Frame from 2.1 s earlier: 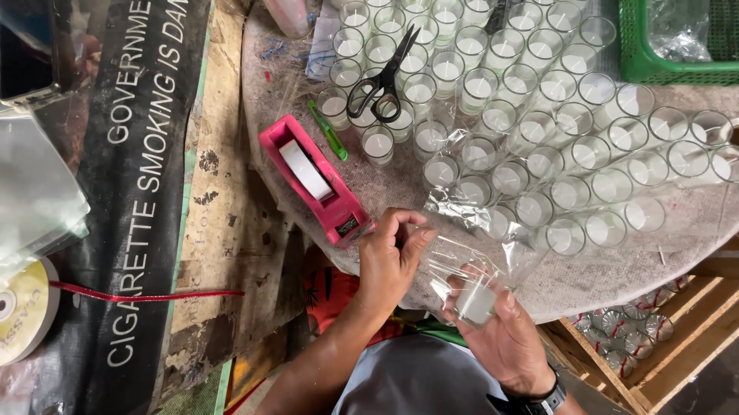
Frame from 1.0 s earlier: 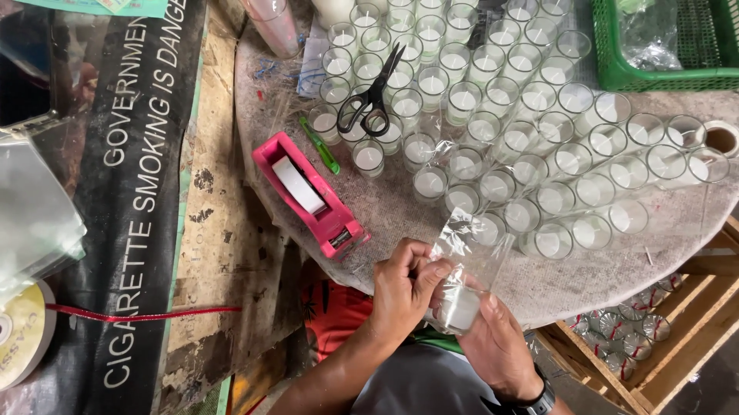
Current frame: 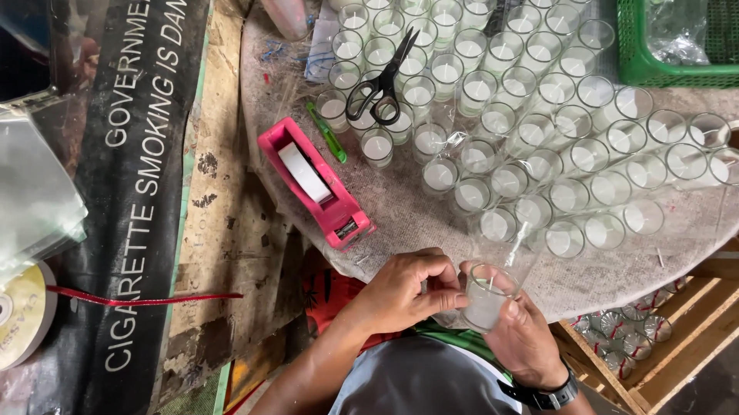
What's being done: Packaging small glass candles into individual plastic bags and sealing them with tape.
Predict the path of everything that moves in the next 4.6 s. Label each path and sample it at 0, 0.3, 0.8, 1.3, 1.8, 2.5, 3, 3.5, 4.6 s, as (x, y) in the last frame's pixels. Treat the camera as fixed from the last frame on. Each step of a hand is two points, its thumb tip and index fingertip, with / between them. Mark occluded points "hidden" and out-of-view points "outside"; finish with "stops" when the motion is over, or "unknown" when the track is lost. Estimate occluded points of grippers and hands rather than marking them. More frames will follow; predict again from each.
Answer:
small glass candle: (485, 296) (480, 289) (477, 277) (479, 286) (456, 285) (388, 258) (389, 258) (411, 270) (440, 273)
clear plastic wrapper: (497, 258) (485, 248) (478, 240) (475, 246) (452, 244) (385, 221) (386, 221) (396, 232) (426, 232)
left hand: (468, 303)/(447, 295) (474, 299)/(450, 294) (467, 286)/(448, 291) (411, 238)/(414, 193) (334, 220)/(325, 228) (330, 220)/(331, 230) (342, 256)/(340, 265) (395, 306)/(376, 306) (429, 297)/(402, 289)
right hand: (509, 304)/(472, 268) (497, 299)/(475, 263) (478, 298)/(467, 256) (490, 303)/(460, 270) (469, 306)/(439, 269) (394, 271)/(369, 244) (395, 273)/(370, 240) (410, 289)/(400, 259) (448, 294)/(431, 240)

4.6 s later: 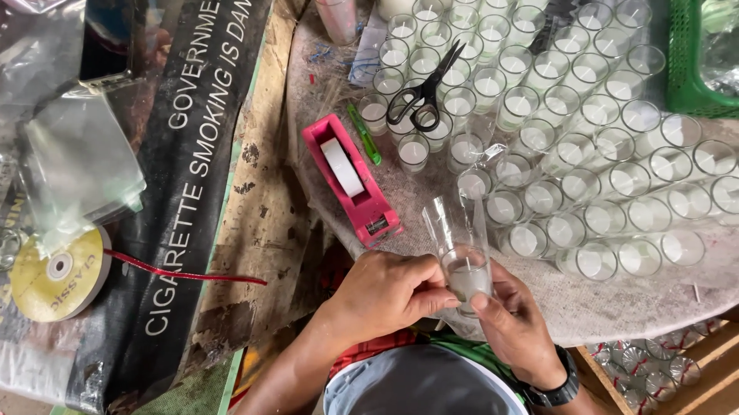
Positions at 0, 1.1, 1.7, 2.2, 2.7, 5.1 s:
small glass candle: (468, 278) (473, 322) (470, 213) (460, 217) stops
clear plastic wrapper: (458, 236) (449, 298) (473, 202) (465, 204) stops
left hand: (457, 299)/(430, 288) (461, 357)/(466, 268) (465, 234)/(476, 194) (424, 203)/(402, 151) (383, 249)/(328, 196) outside
right hand: (475, 298)/(460, 246) (497, 320)/(460, 299) (529, 309)/(513, 282) (494, 308)/(485, 291) (470, 298)/(462, 284) unknown

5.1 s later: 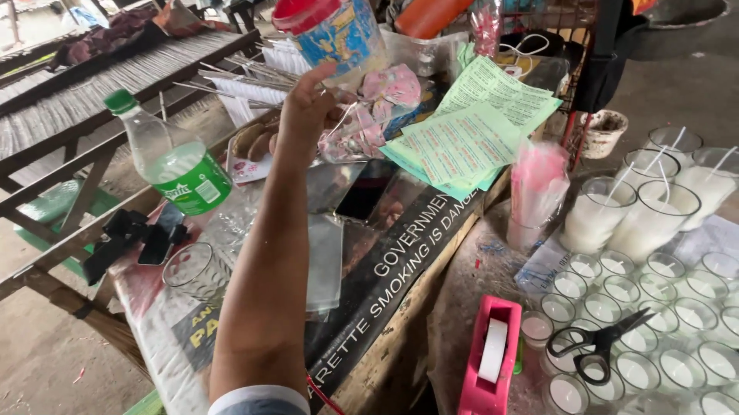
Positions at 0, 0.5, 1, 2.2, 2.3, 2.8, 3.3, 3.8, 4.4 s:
clear plastic wrapper: (343, 112) (341, 74) outside outside outside outside outside outside outside
left hand: (338, 94)/(335, 69) (327, 78)/(347, 92) (601, 346)/(581, 358) outside outside outside outside outside outside

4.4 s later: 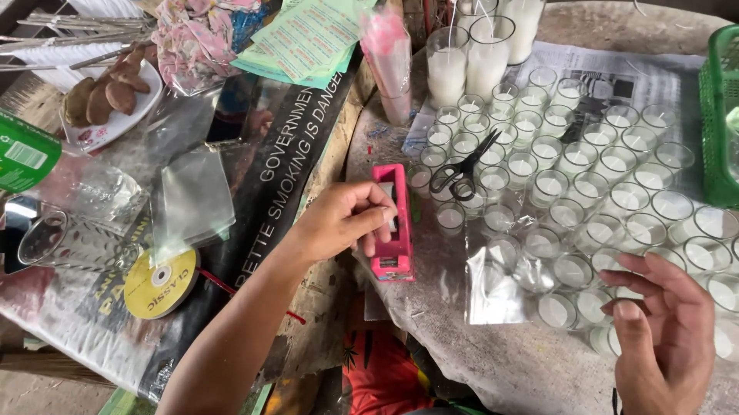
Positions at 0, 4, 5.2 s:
small glass candle: (450, 218) (450, 218) (451, 261)
clear plastic wrapper: (462, 271) hidden (441, 322)
right hand: (628, 305)/(650, 264) (471, 377)/(469, 361) (514, 383)/(508, 352)

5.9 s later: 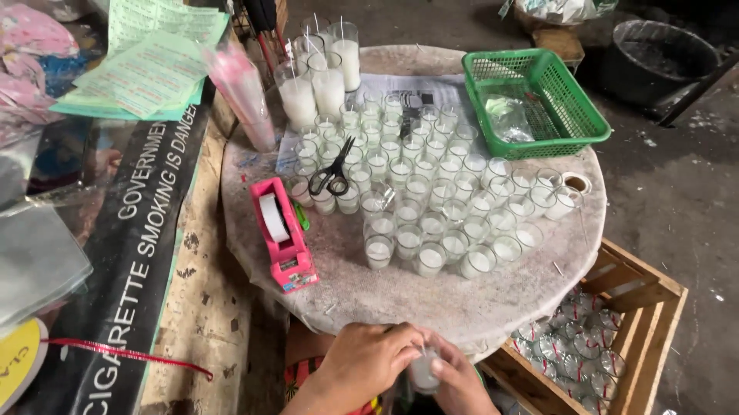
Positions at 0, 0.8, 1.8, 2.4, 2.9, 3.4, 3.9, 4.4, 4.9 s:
small glass candle: (425, 369) (421, 354) (473, 336) (478, 350) (430, 357) (422, 344) (448, 314) (430, 296) (422, 301)
clear plastic wrapper: (413, 360) (385, 330) (427, 334) (436, 353) (398, 385) (404, 346) (414, 335) (386, 312) (378, 309)
left hand: (415, 351)/(411, 340) (349, 299)/(353, 272) (396, 327)/(390, 302) (409, 369)/(424, 363) (365, 386)/(379, 385) (343, 350)/(361, 329) (333, 317)/(404, 324) (363, 307)/(361, 312) (349, 310)/(346, 312)
right hand: (429, 365)/(409, 328) (481, 354)/(418, 322) (480, 348)/(456, 303) (470, 324)/(450, 309) (427, 364)/(419, 329) (424, 346)/(401, 314) (450, 324)/(431, 289) (448, 296)/(422, 275) (442, 304)/(416, 282)

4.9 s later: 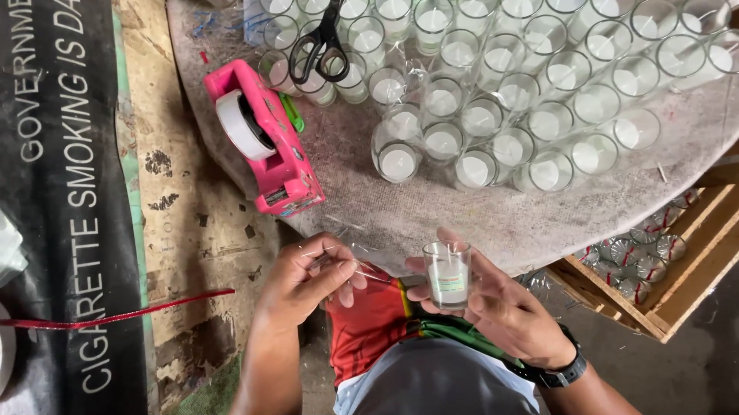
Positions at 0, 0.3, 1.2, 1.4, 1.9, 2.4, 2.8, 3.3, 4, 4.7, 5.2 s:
small glass candle: (448, 276) (451, 275) (457, 280) (457, 288) (454, 325) (459, 325) (439, 309) (405, 315) (422, 323) (418, 330) (449, 328)
clear plastic wrapper: (387, 274) (385, 264) (390, 270) (389, 281) (442, 331) (446, 328) (426, 312) (383, 305) (401, 319) (410, 316) (424, 313)
left hand: (352, 267)/(348, 269) (347, 266)/(344, 267) (347, 268)/(346, 270) (343, 276)/(341, 277) (257, 205)/(249, 202) (255, 196)/(259, 193) (281, 222)/(282, 221) (331, 329)/(331, 323) (430, 330)/(434, 311) (441, 406)/(433, 307) (348, 311)/(340, 253)
right hand: (477, 298)/(442, 232) (482, 299)/(443, 231) (484, 307)/(449, 238) (484, 317)/(449, 245) (483, 359)/(446, 278) (493, 356)/(451, 278) (461, 338)/(431, 266) (423, 337)/(398, 271) (436, 343)/(405, 285) (430, 351)/(415, 269) (477, 361)/(429, 274)

